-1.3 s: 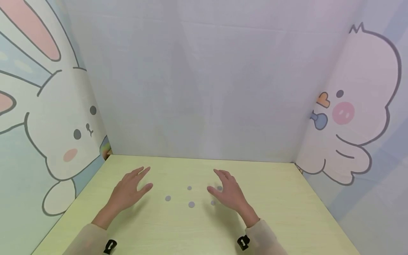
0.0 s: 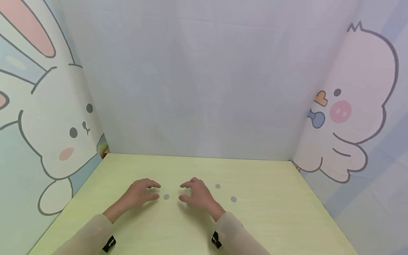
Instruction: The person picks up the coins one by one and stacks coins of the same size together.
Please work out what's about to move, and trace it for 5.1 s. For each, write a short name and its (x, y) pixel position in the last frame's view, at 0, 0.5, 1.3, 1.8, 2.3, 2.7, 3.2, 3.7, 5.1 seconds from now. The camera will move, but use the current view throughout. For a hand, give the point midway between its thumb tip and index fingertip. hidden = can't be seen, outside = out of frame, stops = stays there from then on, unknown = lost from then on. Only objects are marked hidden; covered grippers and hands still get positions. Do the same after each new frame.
large silver coin: (166, 197) (166, 197) (166, 197) (166, 199) (165, 202) (164, 206) (160, 210) (157, 213) (153, 215)
left hand: (157, 195) (159, 199) (162, 200) (163, 201) (162, 204) (160, 208) (157, 213) (153, 215) (149, 219)
right hand: (179, 196) (172, 199) (168, 199) (166, 201) (165, 204) (164, 207) (160, 212) (156, 215) (156, 216)

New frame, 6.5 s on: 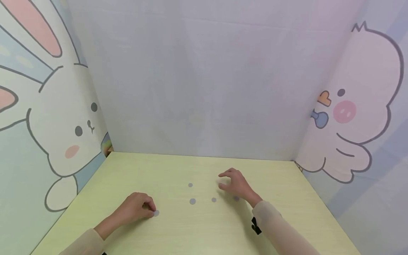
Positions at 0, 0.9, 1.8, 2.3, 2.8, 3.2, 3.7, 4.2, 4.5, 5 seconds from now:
large silver coin: (221, 185) (221, 185) (221, 185) (220, 186) (221, 187) (219, 187) (213, 187) (208, 189) (205, 190) (197, 193)
right hand: (220, 184) (221, 188) (221, 188) (220, 188) (221, 189) (220, 189) (212, 190) (207, 192) (204, 193) (197, 196)

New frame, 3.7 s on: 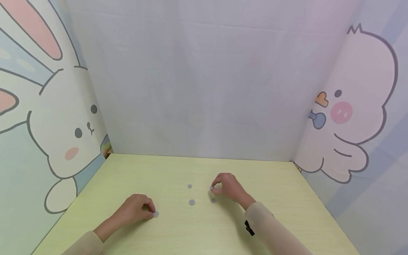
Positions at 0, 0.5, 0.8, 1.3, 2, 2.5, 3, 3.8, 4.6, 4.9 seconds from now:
large silver coin: (212, 188) (207, 190) (204, 191) (196, 194) (183, 200) (175, 205) (167, 209) (161, 213) (155, 214) (155, 214)
right hand: (212, 191) (207, 193) (204, 194) (197, 197) (183, 203) (174, 208) (166, 212) (160, 216) (153, 217) (153, 217)

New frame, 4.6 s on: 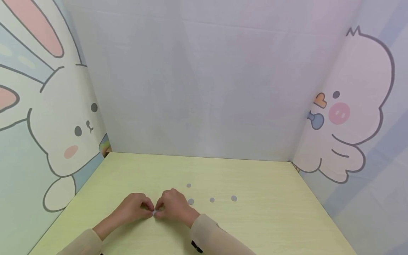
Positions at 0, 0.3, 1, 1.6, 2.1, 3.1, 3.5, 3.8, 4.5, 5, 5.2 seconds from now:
right hand: (153, 216) (152, 216) (157, 216) (155, 217) (155, 216) (155, 216) (155, 216) (155, 216) (157, 216) (164, 210) (169, 207)

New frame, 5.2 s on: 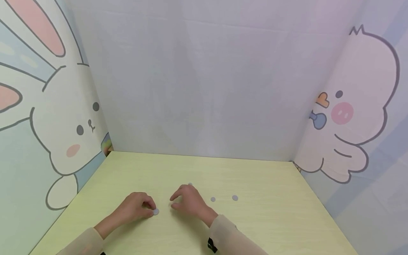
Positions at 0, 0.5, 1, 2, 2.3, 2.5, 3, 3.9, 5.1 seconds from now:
right hand: (170, 206) (180, 200) (186, 200) (194, 204) (194, 204) (193, 204) (193, 204) (192, 205) (194, 209)

